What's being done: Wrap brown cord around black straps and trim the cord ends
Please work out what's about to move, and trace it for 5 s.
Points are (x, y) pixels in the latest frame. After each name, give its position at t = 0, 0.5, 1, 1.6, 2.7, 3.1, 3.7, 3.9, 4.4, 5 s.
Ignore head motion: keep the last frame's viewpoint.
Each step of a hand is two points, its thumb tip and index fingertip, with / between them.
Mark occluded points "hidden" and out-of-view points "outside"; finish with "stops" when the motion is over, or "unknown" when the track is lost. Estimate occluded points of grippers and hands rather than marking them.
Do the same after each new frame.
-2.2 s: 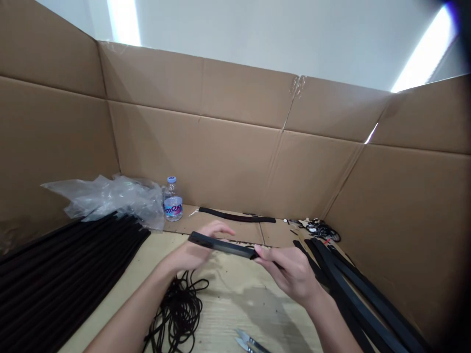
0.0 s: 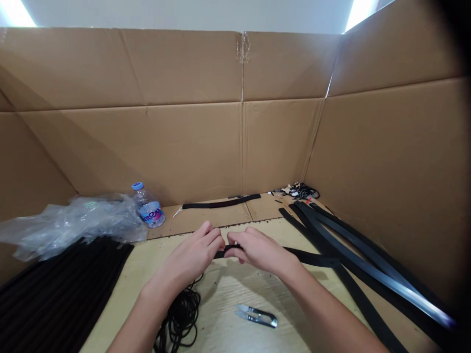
black strap: (247, 253) (240, 255) (236, 250) (230, 233) (223, 242) (225, 240) (224, 243) (225, 243) (227, 244) (229, 252)
dark brown cord: (180, 314) (176, 310) (167, 309) (161, 304) (172, 323) (169, 323) (170, 318) (172, 316) (132, 318) (128, 324)
left hand: (222, 246)/(222, 251) (215, 238)/(215, 248) (197, 230)/(199, 236) (168, 218)/(169, 219) (208, 240)/(222, 236) (213, 236)/(226, 228) (213, 233)/(213, 240) (210, 231)/(206, 241) (215, 241)/(201, 236) (215, 254)/(204, 248)
right hand: (228, 254)/(233, 252) (219, 258)/(223, 244) (223, 252)/(221, 249) (236, 237)/(235, 239) (224, 241)/(221, 233) (225, 237)/(222, 235) (211, 249)/(213, 248) (215, 249)/(219, 246) (225, 257)/(221, 227) (230, 270)/(225, 235)

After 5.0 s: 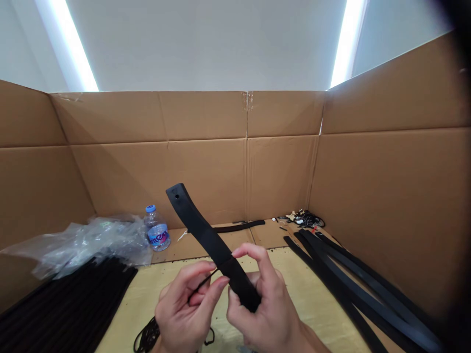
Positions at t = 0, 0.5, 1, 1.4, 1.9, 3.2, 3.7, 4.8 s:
black strap: (235, 277) (237, 278) (238, 267) (234, 264) (234, 263) (235, 270) (233, 266) (215, 267)
dark brown cord: (149, 336) (149, 338) (151, 334) (148, 337) (148, 336) (147, 339) (174, 340) (167, 345)
left hand: (223, 278)/(213, 271) (219, 280)/(215, 276) (226, 269)/(225, 266) (225, 266)/(223, 269) (225, 263)/(223, 271) (224, 274)/(216, 267) (218, 250)/(208, 268) (206, 254)/(200, 260)
right hand: (236, 295)/(232, 259) (236, 295)/(236, 267) (232, 267)/(229, 283) (233, 269)/(229, 282) (235, 263)/(228, 277) (225, 282)/(235, 257) (234, 255)/(228, 255) (219, 281)/(219, 266)

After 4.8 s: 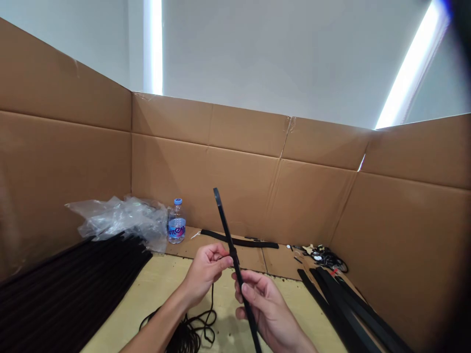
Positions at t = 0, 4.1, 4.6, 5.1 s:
black strap: (238, 273) hidden hidden (229, 313)
dark brown cord: (188, 331) (172, 335) (173, 333) (171, 326)
left hand: (234, 257)/(223, 261) (222, 298)/(215, 311) (223, 300)/(218, 312) (225, 308)/(218, 316)

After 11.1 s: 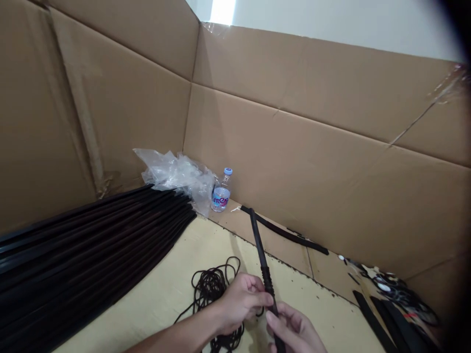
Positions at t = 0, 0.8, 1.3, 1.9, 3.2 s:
black strap: (272, 296) (280, 306) (281, 308) (283, 297) (326, 291)
dark brown cord: (213, 292) (216, 297) (218, 300) (229, 322) (250, 283)
left hand: (278, 301)/(265, 298) (277, 290)/(265, 300) (274, 284)/(261, 296) (272, 281)/(261, 284) (256, 236)/(238, 242)
right hand: (265, 314)/(269, 318) (281, 285)/(274, 315) (282, 286)/(274, 309) (278, 303)/(278, 301) (342, 348)/(321, 326)

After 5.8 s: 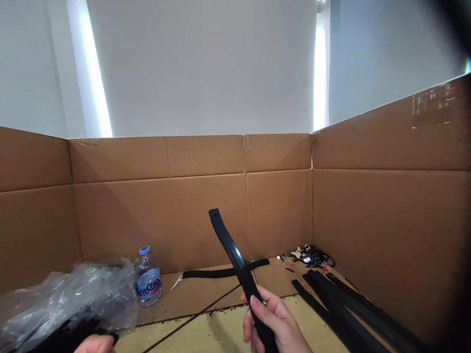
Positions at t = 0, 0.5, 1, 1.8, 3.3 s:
black strap: (252, 292) (253, 292) (227, 348) (242, 333) (265, 331)
right hand: (253, 296)/(241, 301) (256, 296)/(246, 279) outside/(216, 328) (229, 335)/(233, 328) (248, 314)/(254, 332)

